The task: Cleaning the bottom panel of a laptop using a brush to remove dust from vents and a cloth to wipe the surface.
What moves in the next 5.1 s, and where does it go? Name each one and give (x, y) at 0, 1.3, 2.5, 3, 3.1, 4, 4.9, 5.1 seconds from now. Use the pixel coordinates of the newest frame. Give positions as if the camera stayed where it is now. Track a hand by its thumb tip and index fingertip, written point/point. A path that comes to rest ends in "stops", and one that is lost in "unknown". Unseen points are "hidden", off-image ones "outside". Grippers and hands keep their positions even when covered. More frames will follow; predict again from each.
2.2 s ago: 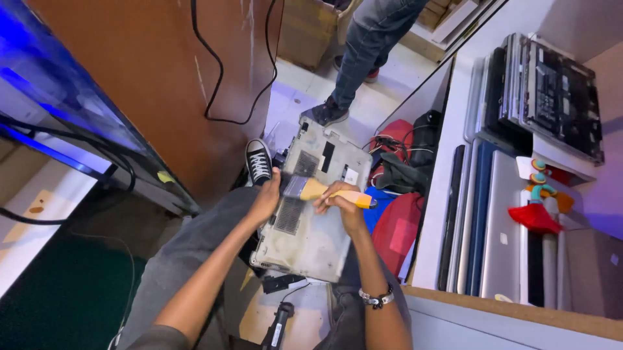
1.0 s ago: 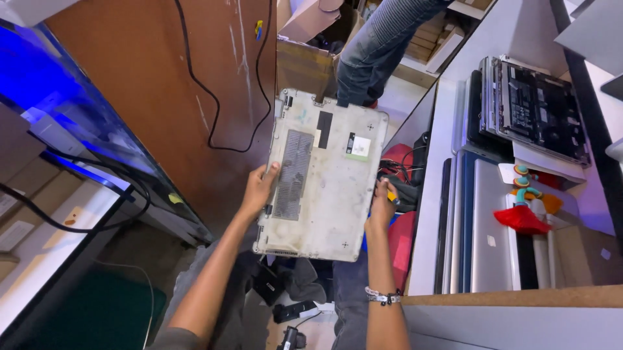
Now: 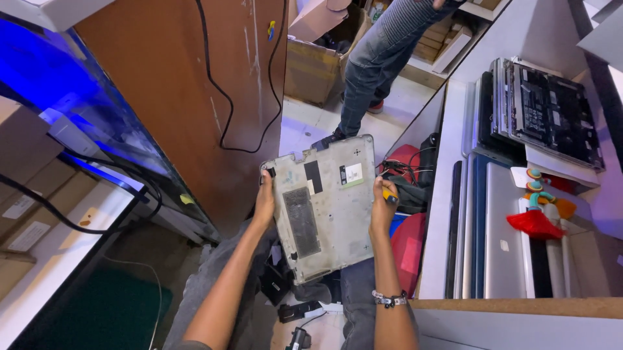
silver laptop bottom panel: (325, 208) (309, 213) (311, 218) (309, 218) (309, 220) (310, 219) (306, 216) (303, 213)
yellow-handled paintbrush: (387, 193) (304, 202) (361, 191) (302, 212) (329, 204) (296, 216) (356, 201) (312, 221)
left hand: (269, 162)/(280, 169) (267, 176)/(286, 191) (263, 175)/(286, 178) (262, 183)/(281, 187) (261, 183)/(278, 196) (257, 178)/(281, 186) (252, 180)/(271, 194) (255, 177)/(270, 195)
right hand: (379, 179)/(377, 185) (304, 213)/(305, 198) (362, 195)/(366, 186) (302, 226)/(310, 203) (332, 213)/(332, 196) (292, 225)/(299, 208) (358, 200)/(355, 196) (310, 219)/(305, 228)

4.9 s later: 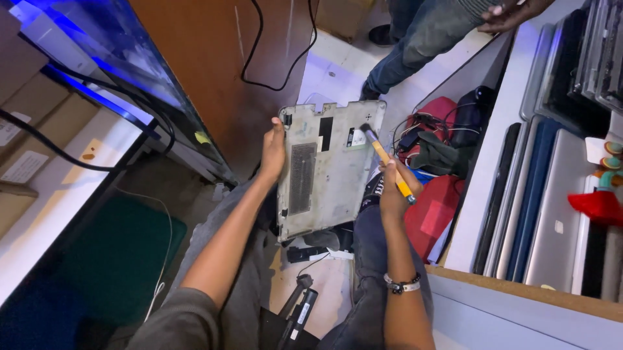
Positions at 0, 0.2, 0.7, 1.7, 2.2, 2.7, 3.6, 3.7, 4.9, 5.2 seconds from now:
silver laptop bottom panel: (327, 170) (324, 167) (329, 157) (332, 158) (347, 141) (328, 119) (317, 113) (313, 109) (320, 98) (318, 100)
yellow-handled paintbrush: (387, 161) (336, 178) (319, 183) (375, 173) (392, 167) (336, 181) (334, 178) (345, 173) (342, 187) (365, 178)
left hand: (271, 124)/(290, 142) (275, 121)/(290, 143) (268, 115)/(281, 138) (260, 101)/(275, 108) (288, 120)/(305, 138) (280, 123)/(296, 141) (269, 110)/(288, 133) (262, 110)/(281, 129) (254, 119)/(274, 134) (255, 116)/(273, 133)
right hand: (390, 160)/(387, 156) (334, 176)/(327, 184) (317, 181)/(313, 190) (393, 155)/(394, 160) (416, 153)/(408, 147) (326, 177)/(329, 165) (325, 184)/(323, 177) (343, 176)/(342, 172) (340, 194)/(336, 193) (360, 185)/(357, 185)

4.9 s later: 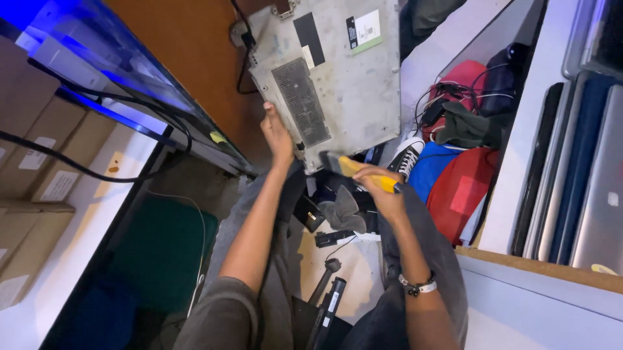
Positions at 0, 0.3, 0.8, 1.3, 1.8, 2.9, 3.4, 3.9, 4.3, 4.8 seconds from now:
silver laptop bottom panel: (331, 80) (329, 82) (338, 90) (343, 95) (355, 100) (360, 105) (374, 110) (368, 108) (349, 98) (338, 97)
yellow-handled paintbrush: (360, 171) (385, 161) (347, 171) (385, 156) (384, 161) (401, 155) (412, 154) (418, 151) (395, 158) (417, 152)
left hand: (266, 108)/(287, 122) (266, 106)/(286, 121) (283, 109)/(298, 130) (288, 104)/(303, 129) (296, 114)/(306, 138) (300, 116)/(306, 142) (307, 118)/(314, 143) (307, 117)/(311, 142) (285, 112)/(299, 136) (279, 112)/(294, 134)
right hand: (358, 179)/(355, 179) (379, 168)/(376, 169) (341, 180)/(335, 180) (380, 159)/(372, 159) (376, 167)/(372, 166) (398, 159)/(394, 159) (408, 157)/(409, 158) (411, 154)/(410, 156) (395, 163)/(393, 162) (411, 155)/(406, 154)

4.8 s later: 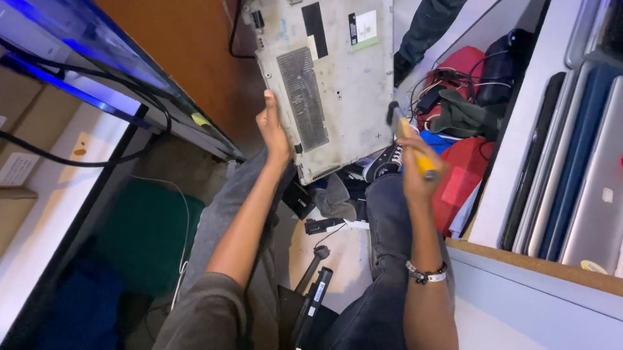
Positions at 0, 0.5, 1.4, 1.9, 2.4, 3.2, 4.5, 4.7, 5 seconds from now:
silver laptop bottom panel: (329, 80) (335, 93) (354, 101) (357, 92) (348, 81) (347, 76) (328, 69) stops
yellow-handled paintbrush: (411, 140) (432, 138) (426, 161) (423, 155) (427, 151) (354, 182) (352, 177) (400, 154) (394, 153)
left hand: (266, 95)/(283, 120) (271, 80)/(291, 104) (288, 86)/(308, 98) (303, 98)/(320, 120) (302, 118)/(323, 130) (293, 115)/(315, 126) (274, 111)/(295, 125) (271, 111)/(295, 123) (268, 109)/(292, 122)
right hand: (405, 143)/(400, 142) (433, 131)/(430, 113) (434, 133)/(418, 138) (434, 131)/(414, 135) (422, 139)/(415, 133) (333, 170)/(332, 158) (326, 169)/(321, 160) (386, 143)/(385, 131) (376, 140)/(372, 130)

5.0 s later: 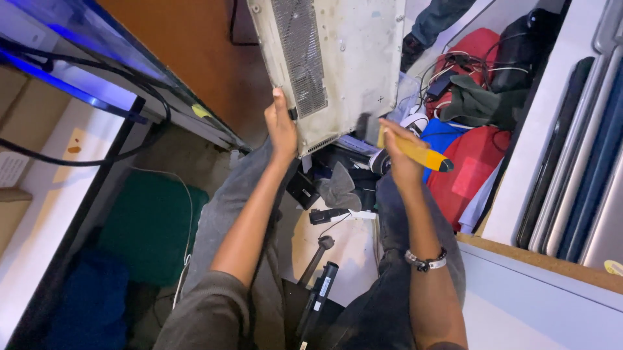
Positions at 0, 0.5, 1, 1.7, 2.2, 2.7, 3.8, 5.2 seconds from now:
silver laptop bottom panel: (333, 56) (331, 56) (342, 57) (350, 55) (325, 64) (319, 71) (340, 71) (350, 94)
yellow-handled paintbrush: (404, 145) (416, 139) (426, 137) (472, 156) (397, 146) (379, 144) hidden hidden
gray cleaning cloth: (340, 189) (340, 189) (340, 189) (340, 189) (340, 189) (340, 189) (347, 186) (450, 96)
left hand: (272, 98)/(297, 111) (273, 100)/(298, 112) (278, 99)/(303, 113) (296, 96)/(316, 110) (288, 91)/(299, 114) (285, 90)/(294, 113) (302, 94)/(306, 124) (314, 92)/(320, 120)
right hand: (385, 131)/(382, 121) (398, 126)/(394, 116) (408, 123)/(406, 115) (476, 134)/(465, 150) (381, 147)/(394, 151) (382, 140)/(379, 141) (324, 187)/(323, 188) (482, 78)/(496, 80)

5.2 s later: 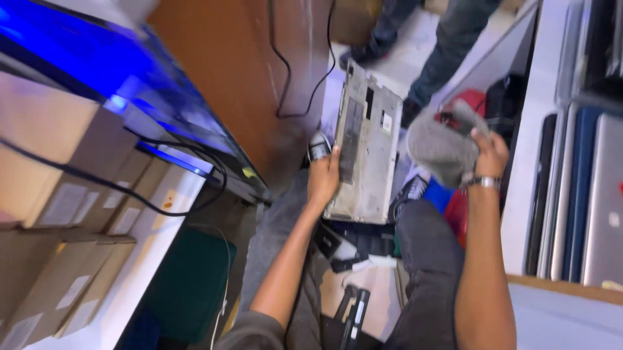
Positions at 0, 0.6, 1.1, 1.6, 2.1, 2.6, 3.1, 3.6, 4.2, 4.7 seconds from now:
silver laptop bottom panel: (364, 148) (386, 170) (391, 171) (395, 149) (410, 149) (414, 152) (404, 164) (398, 165) (389, 162) (404, 169)
gray cleaning cloth: (444, 144) (458, 175) (451, 175) (440, 157) (446, 154) (468, 162) (464, 164) (390, 143) (404, 143) (437, 126)
left hand: (335, 148)/(340, 170) (360, 156)/(357, 180) (366, 153)/(365, 179) (358, 149)/(360, 173) (364, 155)/(365, 178) (362, 151)/(367, 176) (346, 137)/(352, 143) (361, 153)/(366, 148) (347, 151)/(362, 163) (369, 150)/(375, 173)
right hand: (473, 128)/(487, 129) (470, 144)/(479, 145) (469, 154)/(476, 156) (458, 137)/(461, 131) (396, 156)/(405, 131) (466, 141)/(489, 142) (471, 141)/(484, 143) (360, 169)/(365, 156) (359, 175)/(358, 154) (393, 143)/(401, 119)

